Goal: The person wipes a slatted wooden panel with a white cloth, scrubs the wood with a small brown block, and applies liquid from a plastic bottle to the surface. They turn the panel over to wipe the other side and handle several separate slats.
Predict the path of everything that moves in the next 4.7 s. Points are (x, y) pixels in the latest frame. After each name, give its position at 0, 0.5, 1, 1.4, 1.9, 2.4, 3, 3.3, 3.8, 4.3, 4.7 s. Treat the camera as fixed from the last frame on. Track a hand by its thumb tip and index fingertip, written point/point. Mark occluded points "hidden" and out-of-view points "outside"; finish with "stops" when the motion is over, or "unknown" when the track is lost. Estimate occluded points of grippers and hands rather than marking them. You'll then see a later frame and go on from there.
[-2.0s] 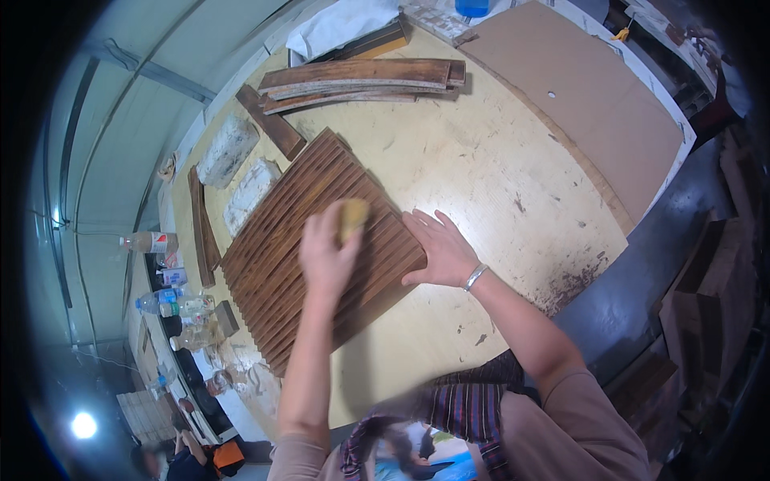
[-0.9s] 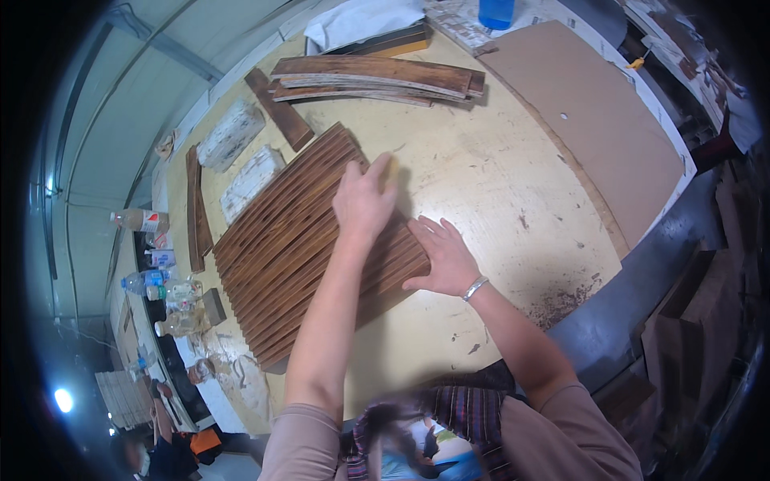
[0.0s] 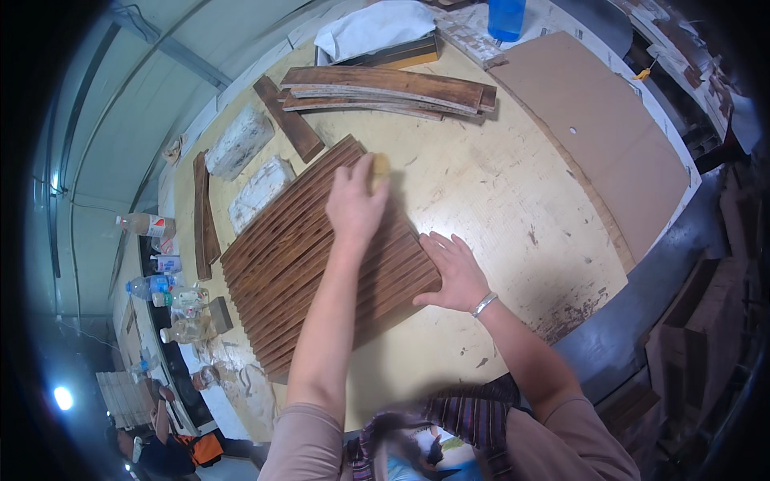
small yellow-brown block: (379, 168) (225, 306) (375, 163) (278, 218) (360, 140) (280, 192) (311, 169) (297, 194) (267, 218) (270, 213) (260, 226)
left hand: (377, 183)/(364, 161) (233, 307)/(220, 299) (375, 175)/(360, 154) (285, 224)/(276, 207) (353, 146)/(343, 130) (283, 200)/(271, 190) (311, 176)/(297, 165) (296, 205)/(287, 189) (259, 233)/(260, 215) (260, 229)/(262, 209) (259, 239)/(252, 225)

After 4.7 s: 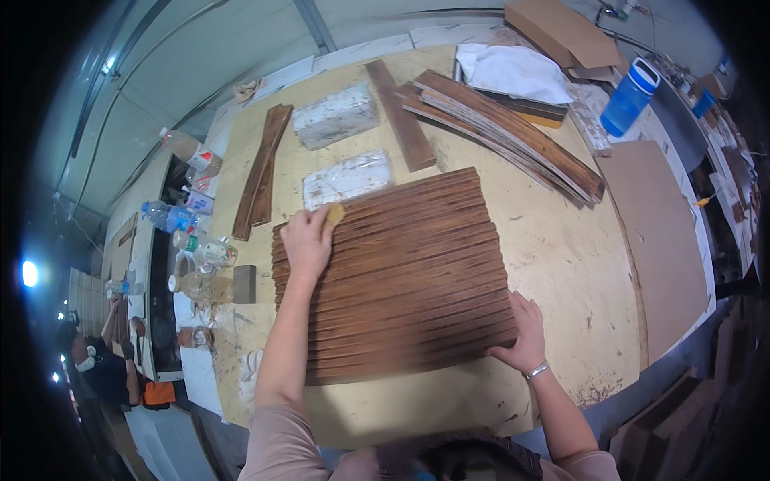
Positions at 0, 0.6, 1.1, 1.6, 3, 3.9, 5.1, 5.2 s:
small yellow-brown block: (333, 214) (258, 234) (262, 238) (296, 233) (366, 255) (209, 357) (215, 378) (215, 378)
white wiping cloth: (249, 375) (249, 375) (249, 375) (249, 375) (249, 375) (249, 375) (569, 299) (542, 294)
left hand: (326, 227)/(324, 209) (262, 244)/(257, 226) (260, 248)/(264, 227) (297, 243)/(293, 225) (364, 267)/(359, 245) (220, 359)/(210, 357) (545, 277)/(563, 258) (526, 274)/(544, 254)
right hand: (487, 353)/(509, 294) (482, 353)/(513, 294) (484, 353)/(515, 295) (486, 353)/(516, 296) (485, 350)/(511, 295) (500, 340)/(525, 290) (482, 344)/(502, 304) (482, 346)/(504, 301)

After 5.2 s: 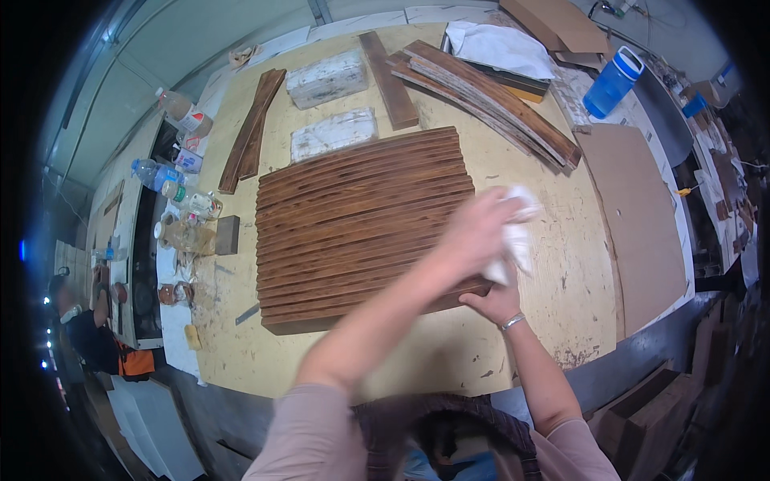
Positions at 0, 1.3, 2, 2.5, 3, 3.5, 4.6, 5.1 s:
white wiping cloth: (515, 234) (444, 147) (292, 158) (270, 170) (486, 127) (302, 196) (421, 143) (251, 179)
left hand: (500, 221)/(518, 203) (429, 166)/(441, 150) (283, 165)/(285, 151) (268, 186)/(271, 169) (473, 133)/(484, 118) (293, 208)/(303, 204) (419, 159)/(438, 148) (247, 187)/(249, 172)
right hand: (457, 300)/(479, 258) (457, 140)/(452, 134) (452, 145)/(452, 135) (458, 151)/(458, 143) (487, 142)/(470, 137) (448, 150)/(452, 136) (458, 151)/(457, 139) (464, 150)/(462, 139)

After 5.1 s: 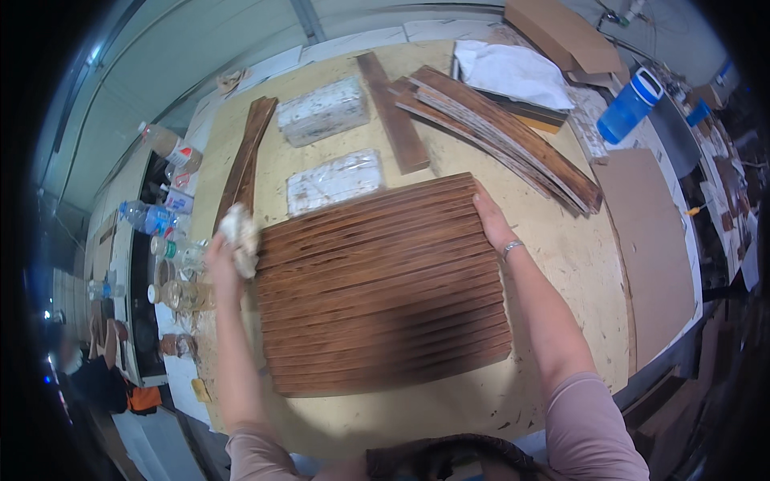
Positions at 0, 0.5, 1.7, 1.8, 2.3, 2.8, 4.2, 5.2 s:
white wiping cloth: (241, 238) (233, 252) (426, 231) (424, 238) (344, 226) (260, 261) (329, 326) (285, 376)
single wooden slat: hidden hidden hidden hidden hidden hidden (390, 387) (417, 381)
left hand: (238, 243)/(238, 225) (227, 259)/(224, 241) (424, 251)/(427, 224) (421, 263)/(432, 237) (334, 247)/(332, 217) (255, 268)/(254, 246) (350, 354)/(364, 340) (251, 375)/(256, 358)
right hand: (475, 193)/(471, 178) (478, 193)/(474, 178) (443, 202)/(453, 181) (443, 199)/(453, 179) (438, 192)/(448, 173) (443, 192)/(453, 158) (421, 368)/(423, 294) (412, 392)/(401, 386)

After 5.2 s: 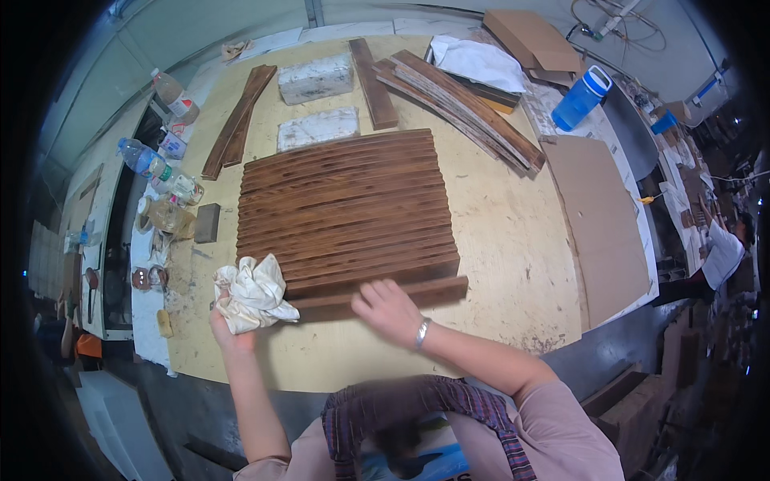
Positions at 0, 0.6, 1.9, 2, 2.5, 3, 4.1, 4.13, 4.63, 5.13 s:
white wiping cloth: (254, 295) (257, 282) (283, 265) (321, 248) (329, 245) (323, 244) (208, 310) (217, 309) (312, 271) (267, 261)
single wooden slat: (375, 299) (356, 298) hidden hidden hidden hidden hidden hidden hidden hidden
left hand: (223, 288)/(230, 274) (256, 291)/(246, 275) (313, 282)/(314, 275) (361, 269)/(361, 264) (366, 267)/(367, 265) (359, 269)/(360, 265) (187, 284)/(191, 275) (189, 281)/(194, 272) (342, 292)/(340, 256) (276, 258)/(270, 232)
right hand: (370, 310)/(360, 300) (374, 302)/(369, 239) (376, 291)/(375, 224) (378, 291)/(374, 225) unknown

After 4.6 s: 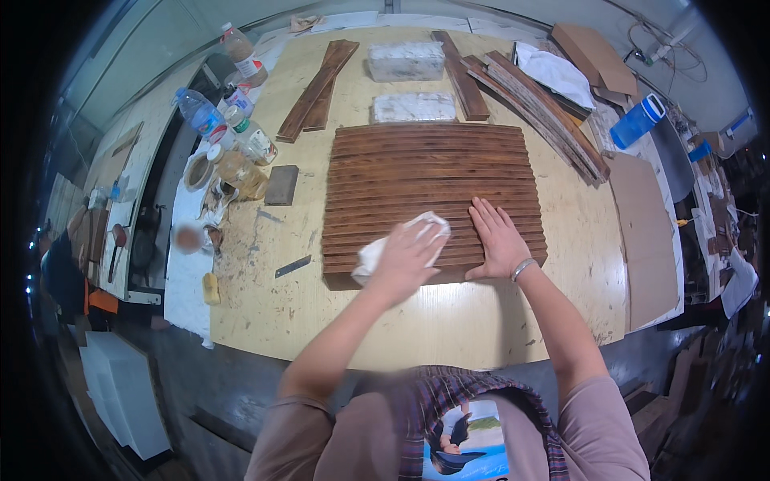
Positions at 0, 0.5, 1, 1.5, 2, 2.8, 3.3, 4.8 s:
white wiping cloth: (403, 245) (360, 229) (331, 229) (297, 238) (295, 254) (346, 229) (309, 186) (402, 119)
panel of stacked wooden slats: (432, 198) (432, 198) (432, 198) (432, 198) (432, 198) (432, 198) (436, 201) (435, 228)
left hand: (431, 269)/(435, 233) (372, 226)/(368, 199) (346, 237)/(346, 222) (302, 236)/(302, 222) (289, 241)/(291, 230) (354, 239)/(359, 218) (297, 177)/(294, 167) (400, 100)/(396, 90)
right hand: (466, 275)/(472, 206) (472, 275)/(477, 205) (472, 277)/(477, 206) (471, 278)/(476, 207) (467, 276)/(473, 207) (466, 277)/(472, 209) (450, 208)/(471, 167) (436, 329)/(423, 287)

